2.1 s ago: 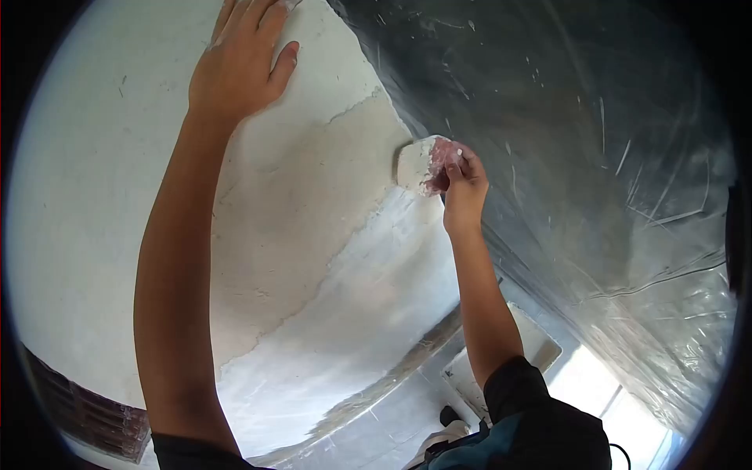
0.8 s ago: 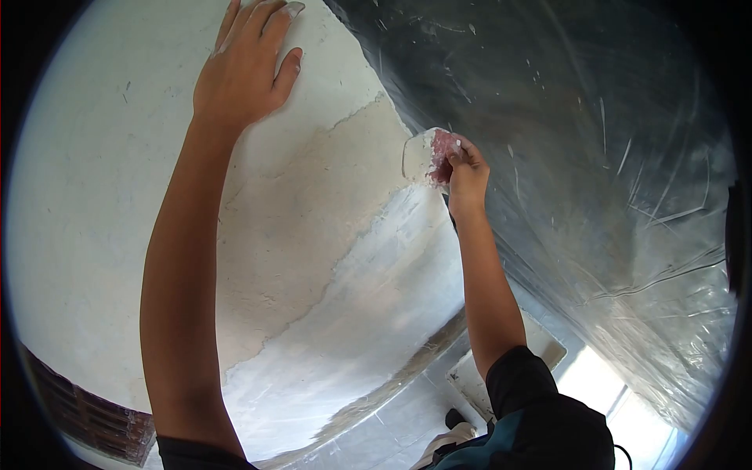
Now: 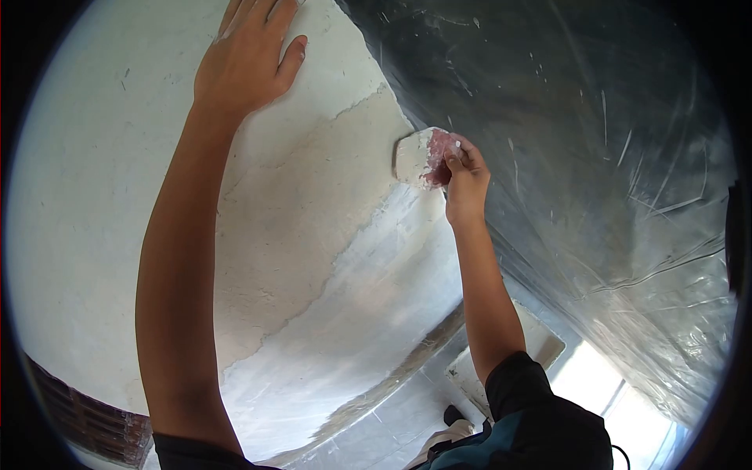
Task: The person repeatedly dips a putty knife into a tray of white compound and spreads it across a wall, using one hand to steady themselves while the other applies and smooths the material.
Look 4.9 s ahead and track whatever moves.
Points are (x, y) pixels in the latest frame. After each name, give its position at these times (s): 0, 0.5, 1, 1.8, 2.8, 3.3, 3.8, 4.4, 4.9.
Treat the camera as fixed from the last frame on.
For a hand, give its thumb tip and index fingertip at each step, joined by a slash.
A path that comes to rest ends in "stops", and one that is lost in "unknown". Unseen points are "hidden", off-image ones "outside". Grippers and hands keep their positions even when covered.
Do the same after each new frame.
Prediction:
red plastic putty scraper coated in white compound: (424, 159) (429, 154) (450, 150) (440, 172) (535, 339) (530, 349) (530, 349) (521, 374) (512, 360)
left hand: (290, 44)/outside (292, 42)/outside (291, 29)/outside (376, 107)/(402, 75) (480, 354)/(486, 342) (482, 375)/(487, 365) (480, 379)/(485, 366) (476, 383)/(482, 371) (451, 359)/(457, 345)
right hand: (454, 154)/(455, 139) (450, 150)/(449, 135) (472, 145)/(472, 131) (458, 170)/(459, 159) (544, 333)/(546, 329) (538, 344)/(538, 338) (538, 343)/(539, 339) (532, 364)/(534, 367) (525, 356)/(521, 353)

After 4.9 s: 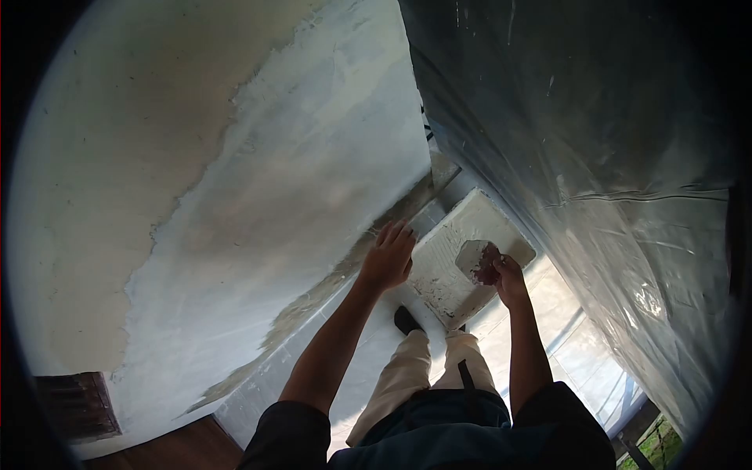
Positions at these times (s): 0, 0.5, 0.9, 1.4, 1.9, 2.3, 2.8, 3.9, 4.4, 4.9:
red plastic putty scraper coated in white compound: (478, 261) (442, 87) (396, 24) (377, 18) (361, 24) (386, 58) outside outside outside outside
left hand: (406, 251)/(414, 233) (344, 141)/(366, 108) (306, 141)/(328, 108) (304, 152)/(324, 115) stops
right hand: (494, 258)/(489, 254) (460, 106)/(456, 88) (412, 57)/(414, 29) (392, 58)/(388, 15) (359, 60)/(357, 26) (406, 85)/(392, 57) outside outside outside outside

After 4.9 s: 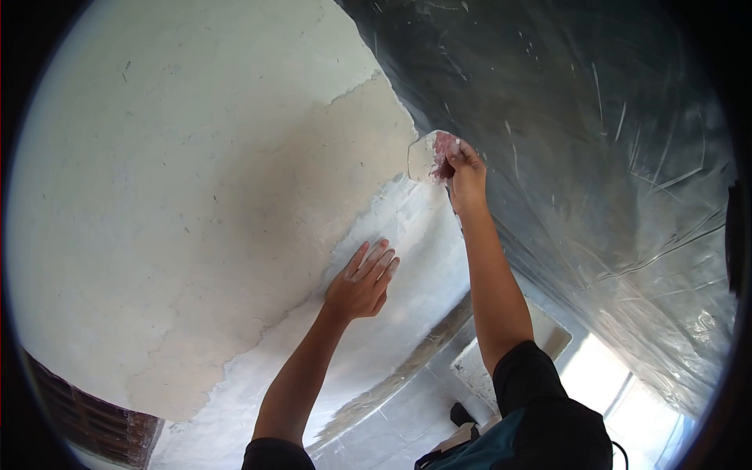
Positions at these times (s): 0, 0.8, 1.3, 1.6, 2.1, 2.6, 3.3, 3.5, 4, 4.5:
red plastic putty scraper coated in white compound: (434, 157) (448, 143) (436, 118) (427, 124) (430, 110) (426, 137) (427, 126) (426, 118) (434, 158) (443, 178)
left hand: (382, 284)/(393, 262) (383, 285)/(393, 260) (383, 282)/(394, 260) (383, 284)/(393, 260) (398, 260)/(413, 235) (399, 259)/(412, 234) unknown
right hand: (450, 151)/(447, 139) (466, 131)/(458, 118) (449, 110)/(436, 101) (437, 114)/(426, 105) (442, 98)/(428, 88) (438, 122)/(421, 117) (441, 111)/(425, 102) (441, 104)/(429, 93) (450, 154)/(448, 142) (458, 176)/(455, 169)

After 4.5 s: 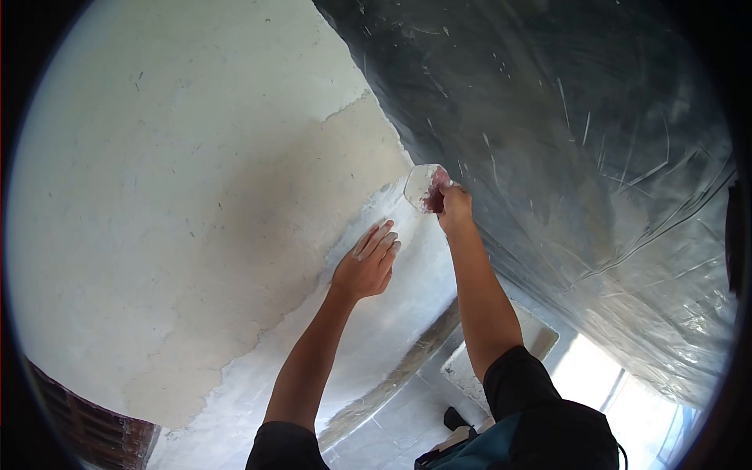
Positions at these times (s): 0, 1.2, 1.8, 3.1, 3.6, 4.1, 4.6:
red plastic putty scraper coated in white compound: (428, 188) (435, 199) (428, 211) (413, 185) (421, 203) (419, 185) (442, 225)
left hand: (388, 262)/(395, 244) (393, 266)/(396, 247) (391, 268)/(395, 248) (392, 272)/(393, 252) (392, 271)/(393, 251) (394, 273)/(396, 253) (401, 295)/(404, 277)
right hand: (441, 185)/(438, 179) (447, 201)/(446, 192) (439, 212)/(439, 205) (429, 188)/(430, 179) (436, 200)/(436, 193) (434, 191)/(435, 182) (456, 229)/(453, 224)

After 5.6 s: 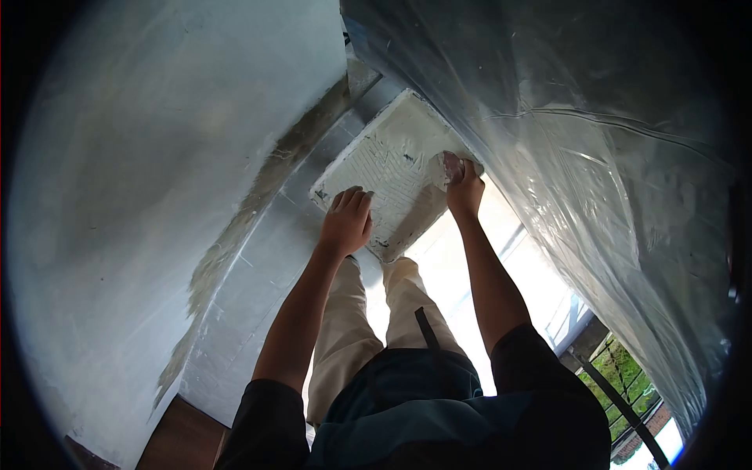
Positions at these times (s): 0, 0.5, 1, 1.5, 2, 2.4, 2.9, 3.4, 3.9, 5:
red plastic putty scraper coated in white compound: (445, 170) (437, 162) (437, 158) (432, 176) (386, 70) hidden hidden hidden hidden hidden
left hand: (366, 212)/(370, 193) (378, 217)/(382, 200) (379, 214)/(383, 197) (361, 210)/(366, 193) (268, 121)/(266, 85) (160, 17)/outside unknown
right hand: (457, 172)/(460, 159) (446, 161)/(447, 154) (443, 154)/(447, 151) (449, 171)/(447, 169) (419, 89)/(416, 72) outside unknown

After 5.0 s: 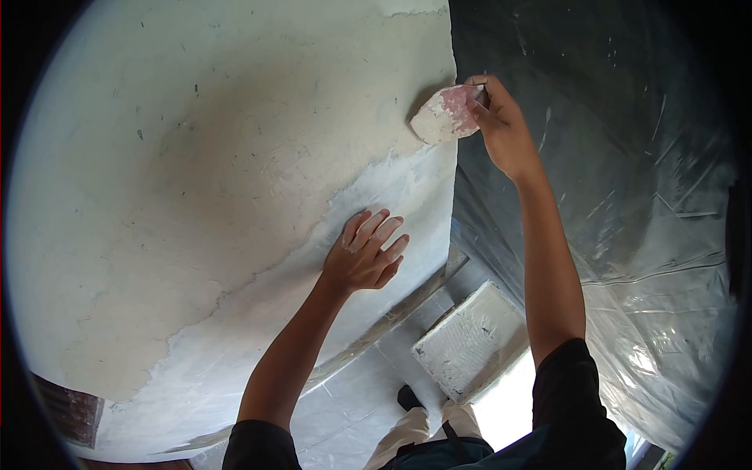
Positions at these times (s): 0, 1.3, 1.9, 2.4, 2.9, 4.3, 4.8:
red plastic putty scraper coated in white compound: (448, 114) (455, 145) (456, 148) (468, 142) (459, 143) (458, 140) (467, 148)
right hand: (468, 102)/(460, 86) (476, 135)/(471, 124) (475, 144)/(470, 132) (485, 137)/(481, 128) (478, 138)/(474, 126) (477, 136)/(472, 125) (483, 142)/(478, 130)

